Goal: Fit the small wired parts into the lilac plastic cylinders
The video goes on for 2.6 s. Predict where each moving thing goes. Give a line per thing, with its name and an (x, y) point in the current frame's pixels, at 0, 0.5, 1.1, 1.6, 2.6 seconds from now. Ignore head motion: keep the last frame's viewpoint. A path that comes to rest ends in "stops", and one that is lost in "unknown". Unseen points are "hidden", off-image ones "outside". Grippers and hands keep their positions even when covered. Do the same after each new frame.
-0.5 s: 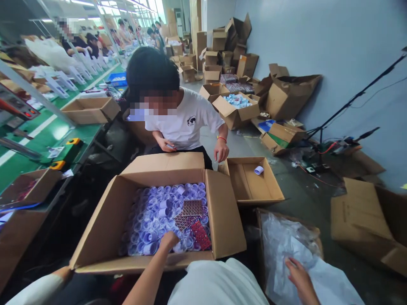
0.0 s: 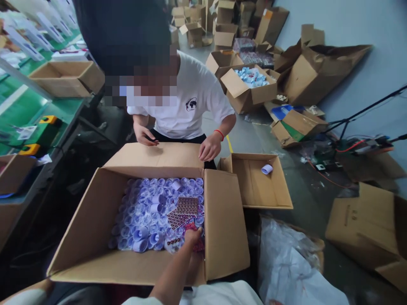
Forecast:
red perforated circuit board panel: (195, 236) (182, 247) (153, 271) (142, 279) hidden

